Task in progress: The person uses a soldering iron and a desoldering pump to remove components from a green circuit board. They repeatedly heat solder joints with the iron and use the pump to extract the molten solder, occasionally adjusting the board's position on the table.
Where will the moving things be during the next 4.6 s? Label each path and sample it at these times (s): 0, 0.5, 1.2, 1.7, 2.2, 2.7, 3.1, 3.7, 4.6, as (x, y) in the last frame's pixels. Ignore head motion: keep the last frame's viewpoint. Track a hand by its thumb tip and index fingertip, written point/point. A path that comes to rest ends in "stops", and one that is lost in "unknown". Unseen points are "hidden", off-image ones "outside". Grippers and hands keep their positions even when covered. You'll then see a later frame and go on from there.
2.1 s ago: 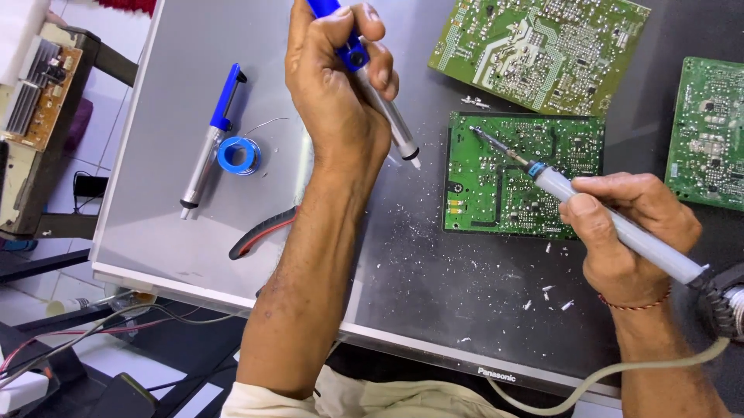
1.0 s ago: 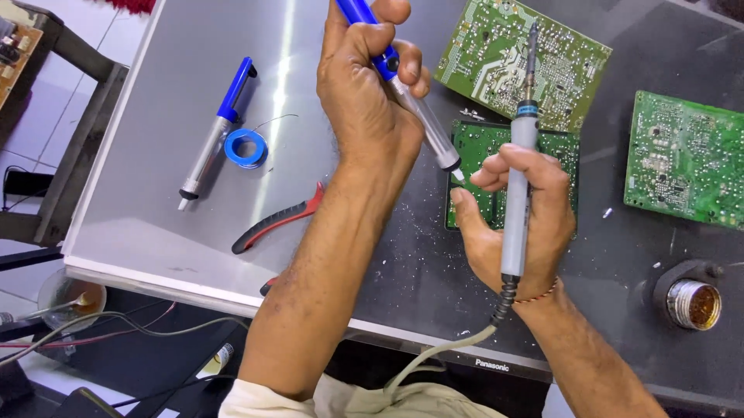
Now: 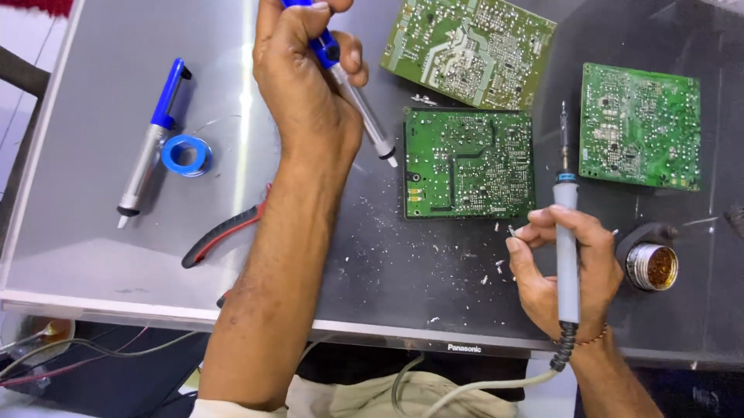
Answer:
grey soldering iron: (566, 221) (655, 202) (534, 170) stops
blue and silver desoldering pump: (337, 70) (357, 43) (369, 45) (378, 55) (380, 52) (381, 54) (384, 51) (382, 52) (365, 42)
left hand: (323, 19)/(319, 4) outside (388, 0)/outside (390, 14)/outside (399, 15)/outside (403, 16)/outside (405, 18)/outside (406, 19)/outside (371, 5)/outside
right hand: (512, 238)/(559, 214) (632, 234)/(660, 193) (540, 159)/(534, 150) (530, 157)/(526, 153) stops

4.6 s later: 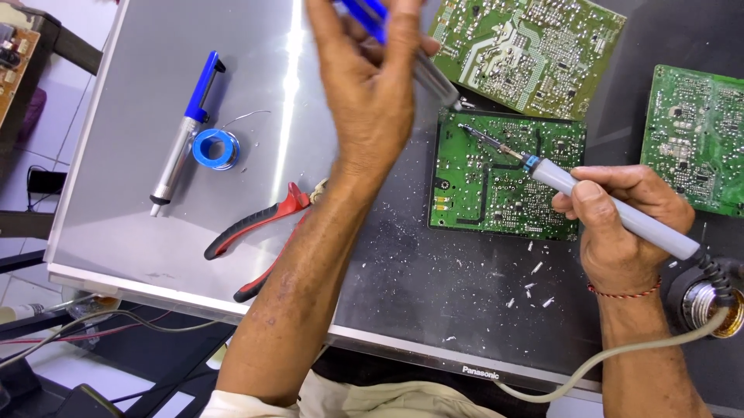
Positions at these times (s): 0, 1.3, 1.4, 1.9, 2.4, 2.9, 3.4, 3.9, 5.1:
blue and silver desoldering pump: (398, 42) (403, 52) (403, 53) (384, 55) (398, 54) (407, 54) (383, 73) (400, 48) (419, 63)
left hand: (407, 2)/outside (415, 19)/(386, 3) (416, 17)/(386, 6) outside/(371, 28) outside/(420, 22) outside (364, 32)/(363, 12) (390, 6)/(381, 8) (429, 28)/(413, 18)

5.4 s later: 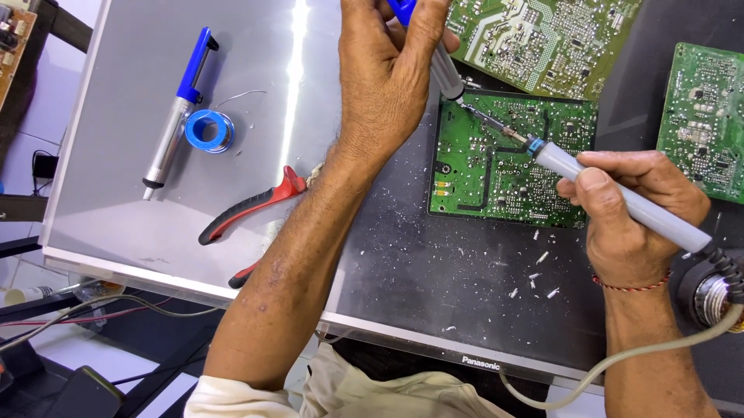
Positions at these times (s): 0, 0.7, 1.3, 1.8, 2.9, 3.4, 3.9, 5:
grey soldering iron: (581, 176) (583, 175) (592, 177) (590, 176) (592, 184) (586, 182) (587, 181) (597, 163)
blue and silver desoldering pump: (421, 35) (424, 40) (399, 29) (399, 34) hidden hidden hidden (386, 45)
left hand: outside (438, 2)/outside outside outside unknown
right hand: (589, 165)/(586, 157) (590, 163)/(590, 154) (600, 169)/(600, 158) (599, 166)/(599, 158) (599, 172)/(591, 160) (591, 174)/(589, 159) (594, 168)/(591, 157) (601, 149)/(598, 136)

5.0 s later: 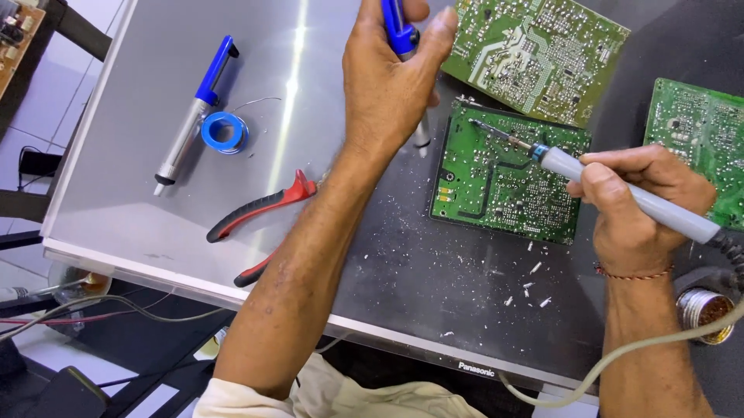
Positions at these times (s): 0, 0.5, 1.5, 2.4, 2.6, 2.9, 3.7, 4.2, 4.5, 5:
grey soldering iron: (589, 179) (639, 220) (600, 175) (592, 186) (595, 184) (595, 186) stops
blue and silver desoldering pump: (408, 63) (422, 85) (422, 59) (413, 53) (428, 58) (431, 61) stops
left hand: (447, 18)/(422, 16) (453, 74)/(441, 65) (446, 18)/(430, 12) (421, 13)/(417, 1) (437, 20)/(432, 8) (445, 27)/(436, 14) (450, 30)/(439, 13) stops
right hand: (594, 166)/(590, 155) (690, 233)/(683, 223) (611, 164)/(599, 160) (601, 177)/(597, 170) (604, 171)/(600, 168) (602, 170)/(601, 168) (603, 177)/(604, 175) stops

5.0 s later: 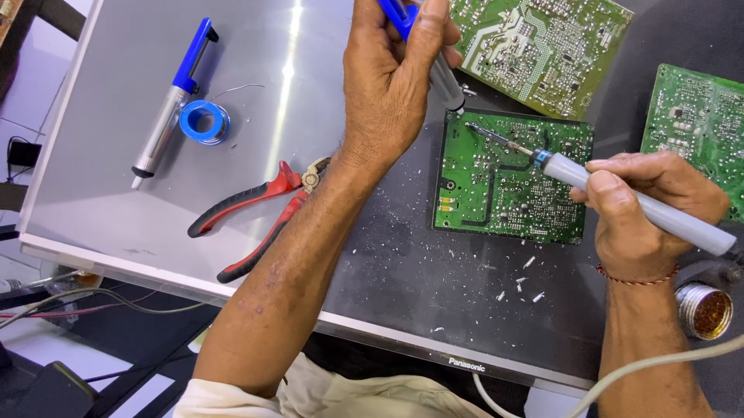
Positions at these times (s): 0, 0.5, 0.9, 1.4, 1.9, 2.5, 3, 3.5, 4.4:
grey soldering iron: (594, 183) (592, 182) (591, 183) (591, 182) (593, 181) (596, 182) (595, 182) (596, 181) (602, 167)
blue and silver desoldering pump: (422, 46) (422, 49) (422, 47) (422, 46) (416, 38) (429, 40) (426, 40) (426, 36) (421, 106)
left hand: (434, 10)/outside (438, 9)/outside (436, 9)/outside (436, 13)/outside outside (441, 5)/outside (442, 6)/outside (438, 2)/outside (456, 117)/(447, 112)
right hand: (603, 170)/(604, 166) (602, 173)/(600, 165) (600, 172)/(600, 166) (599, 171)/(603, 167) (601, 165)/(600, 162) (604, 170)/(598, 162) (600, 170)/(598, 162) (605, 168)/(599, 160) (607, 150)/(600, 154)

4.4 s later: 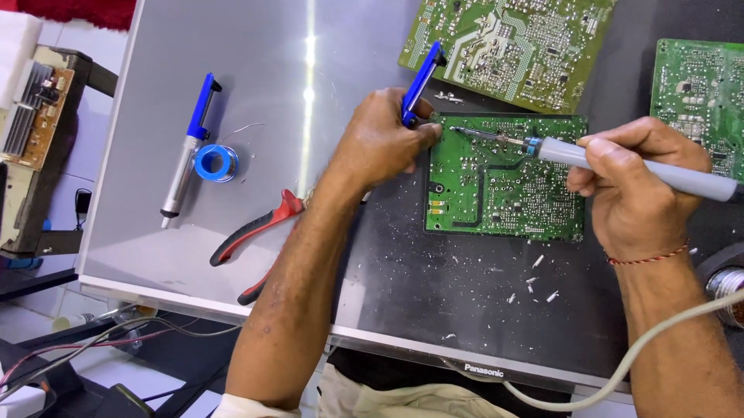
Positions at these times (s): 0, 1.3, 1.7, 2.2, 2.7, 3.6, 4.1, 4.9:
grey soldering iron: (593, 159) (587, 177) (589, 177) (585, 176) (583, 178) (573, 192) (558, 201) (536, 217)
right hand: (594, 142)/(590, 145) (589, 164)/(591, 159) (590, 164)/(589, 155) (587, 162)/(589, 160) (588, 162)/(590, 162) (565, 180)/(569, 177) (553, 188)/(563, 188) (525, 201)/(538, 210)

